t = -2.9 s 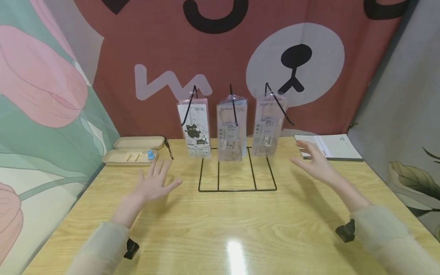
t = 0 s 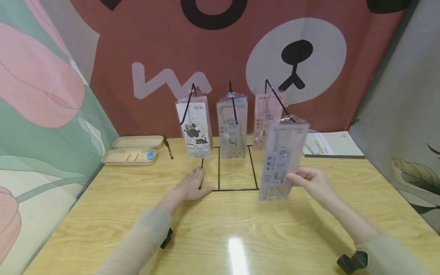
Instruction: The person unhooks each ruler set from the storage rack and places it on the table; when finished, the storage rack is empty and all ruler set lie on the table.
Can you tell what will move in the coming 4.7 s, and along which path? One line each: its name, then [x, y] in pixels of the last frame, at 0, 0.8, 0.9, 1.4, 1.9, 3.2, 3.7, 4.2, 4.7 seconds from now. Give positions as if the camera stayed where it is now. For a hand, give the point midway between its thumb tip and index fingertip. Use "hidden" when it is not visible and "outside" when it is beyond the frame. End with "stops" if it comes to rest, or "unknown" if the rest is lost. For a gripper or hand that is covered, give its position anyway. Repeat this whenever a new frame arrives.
pale lilac ruler set: [283, 160] [306, 180] [306, 184] [302, 190] stops
pink ruler set: [266, 118] [266, 118] [266, 118] [266, 118] [266, 118] [266, 122] [266, 127] [274, 142] [284, 160]
right hand: [287, 177] [320, 185] [318, 188] [319, 190] [305, 165] [271, 135] [271, 140] [280, 156] [289, 176]

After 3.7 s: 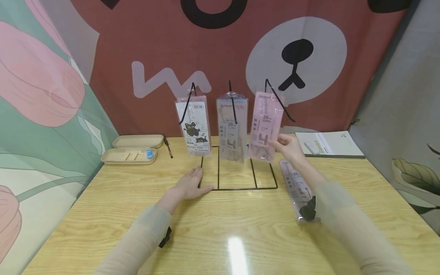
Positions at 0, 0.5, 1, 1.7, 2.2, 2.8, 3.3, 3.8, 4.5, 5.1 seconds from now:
pink ruler set: [266, 127] [274, 141] [284, 160] [322, 166] [327, 177] [331, 189] stops
pale lilac ruler set: [232, 129] [232, 129] [232, 129] [232, 129] [232, 129] [232, 129] [232, 129] [232, 129] [231, 130] [232, 139]
right hand: [271, 140] [279, 156] [289, 175] [334, 182] unknown

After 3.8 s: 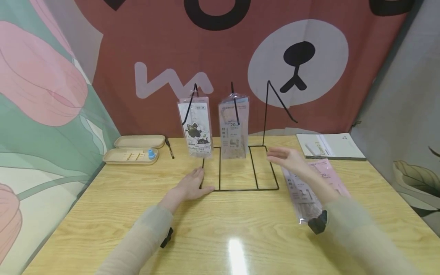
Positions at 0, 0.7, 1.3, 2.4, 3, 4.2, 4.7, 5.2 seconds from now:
pale lilac ruler set: [233, 130] [233, 131] [234, 140] [254, 176] [324, 176] [365, 193] stops
right hand: [271, 153] [240, 146] [240, 154] [263, 195] [334, 186] [366, 175] [294, 169] [271, 174]

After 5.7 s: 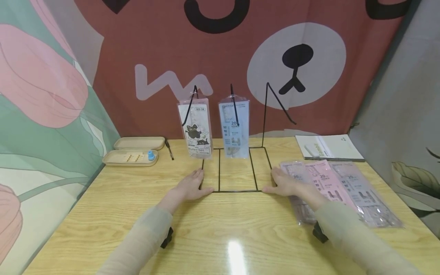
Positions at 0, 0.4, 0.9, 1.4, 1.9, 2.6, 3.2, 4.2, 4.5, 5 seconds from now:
white cat-print ruler set: [196, 131] [196, 131] [196, 131] [198, 132] [195, 145] [172, 162] [172, 183] [181, 192] stops
left hand: [209, 179] [197, 167] [190, 147] [204, 150] [198, 166] [179, 184] [169, 195] [178, 157] [185, 146] [195, 139]

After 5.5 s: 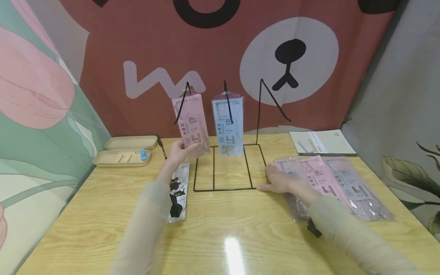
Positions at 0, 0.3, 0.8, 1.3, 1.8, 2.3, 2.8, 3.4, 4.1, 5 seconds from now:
pink ruler set: [192, 125] [188, 131] [181, 153] [134, 164] [137, 198] [148, 199] stops
blue ruler set: [228, 126] [228, 126] [228, 126] [228, 126] [228, 126] [228, 126] [228, 126] [228, 126] [228, 127] [226, 163]
left hand: [197, 143] [193, 151] [185, 175] [142, 186] [134, 206] [140, 185] [180, 156] [218, 142] [230, 146] [223, 183]

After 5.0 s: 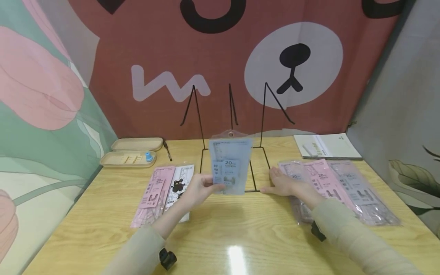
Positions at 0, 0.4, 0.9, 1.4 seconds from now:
blue ruler set: [230, 164] [174, 170] [125, 179] hidden
left hand: [227, 185] [178, 194] [122, 196] unknown

